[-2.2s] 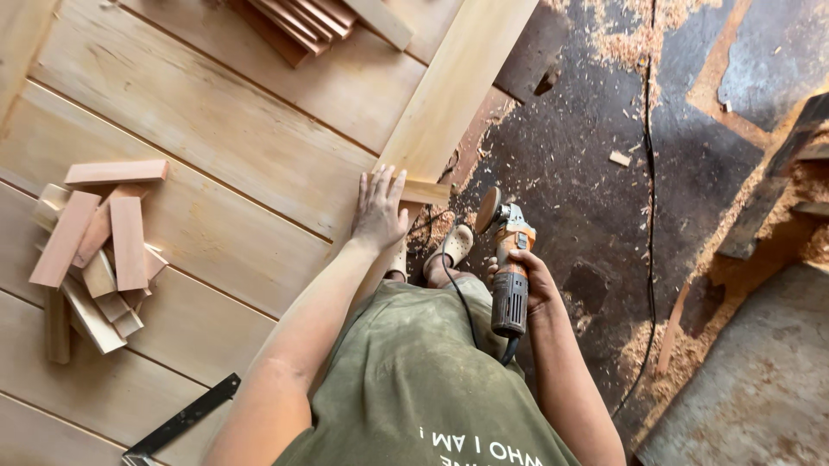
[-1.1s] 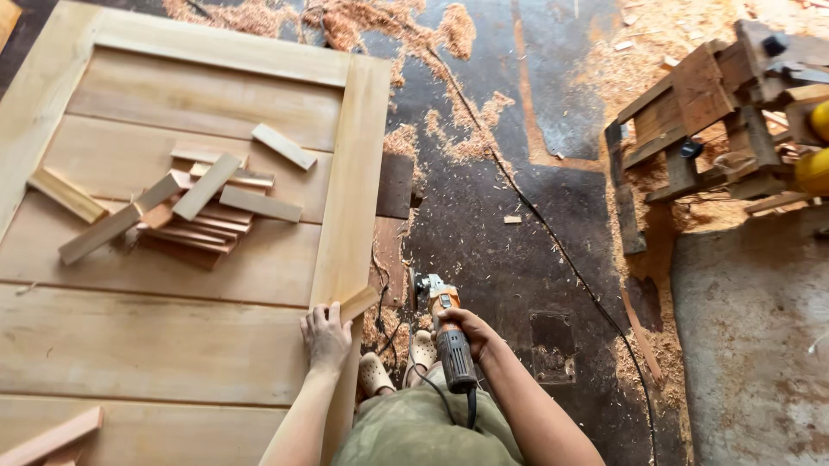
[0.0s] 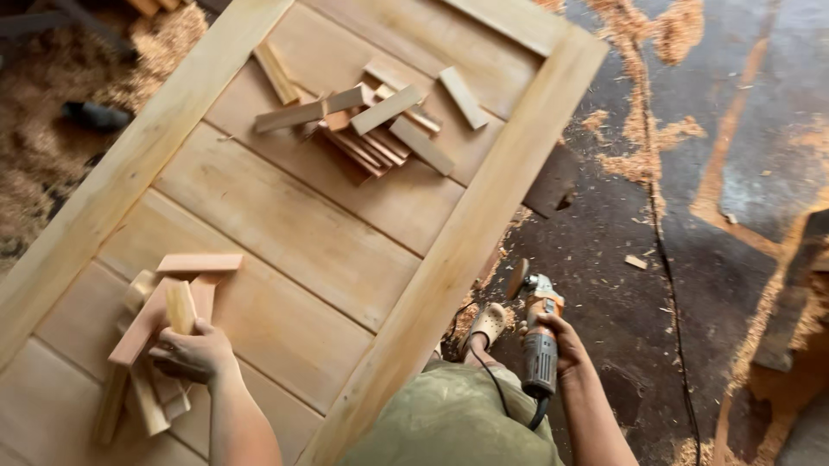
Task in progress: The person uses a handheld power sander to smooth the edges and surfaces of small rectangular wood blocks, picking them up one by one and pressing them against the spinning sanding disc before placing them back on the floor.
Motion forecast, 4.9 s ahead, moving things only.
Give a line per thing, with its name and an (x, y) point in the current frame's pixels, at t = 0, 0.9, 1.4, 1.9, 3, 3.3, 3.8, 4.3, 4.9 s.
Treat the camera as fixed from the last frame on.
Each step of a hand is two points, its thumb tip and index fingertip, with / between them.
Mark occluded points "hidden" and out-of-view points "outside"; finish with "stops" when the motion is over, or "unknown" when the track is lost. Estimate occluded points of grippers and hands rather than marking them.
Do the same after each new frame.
orange and gray power sander: (539, 330) (542, 332) (525, 316) (515, 306) (515, 305) (516, 301) stops
yellowish wood block: (180, 311) (195, 311) (203, 312) stops
pale wood block: (421, 146) (435, 156) (464, 237) (454, 231) (452, 232) stops
left hand: (205, 320)/(181, 330) (437, 179)/(444, 158) (467, 258)/(473, 234) (473, 210)/(466, 183) stops
right hand: (540, 316)/(530, 317) (543, 316)/(530, 319) (527, 303)/(513, 308) (515, 292)/(504, 296) (513, 291)/(502, 295) (513, 287)/(503, 291) stops

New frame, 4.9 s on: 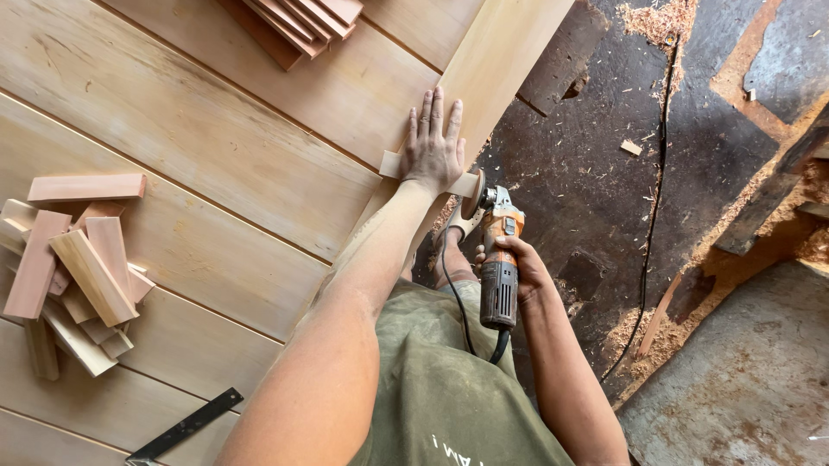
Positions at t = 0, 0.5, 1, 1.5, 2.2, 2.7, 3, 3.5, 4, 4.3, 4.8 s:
orange and gray power sander: (499, 254) (500, 253) (504, 253) (524, 273) (525, 278) (523, 278) (537, 291) (520, 281) (504, 266) stops
pale wood block: (427, 175) (426, 175) (429, 174) (430, 184) (192, 207) (57, 259) stops
pale wood block: outside outside outside outside outside outside outside (444, 189) (440, 176) stops
left hand: (463, 141)/(456, 100) (462, 142)/(455, 100) (461, 140)/(455, 99) (424, 195)/(429, 157) (203, 225)/(187, 208) (295, 55)/(256, 3) outside (421, 181)/(443, 170) (472, 142)/(469, 98) stops
right hand: (499, 239)/(486, 237) (501, 237)/(487, 234) (505, 241)/(490, 237) (526, 263)/(508, 260) (527, 266)/(509, 261) (526, 263)/(509, 261) (542, 274)/(525, 271) (523, 266)/(508, 264) (507, 252)/(490, 247) (504, 249)/(486, 243) (503, 246)/(486, 240)

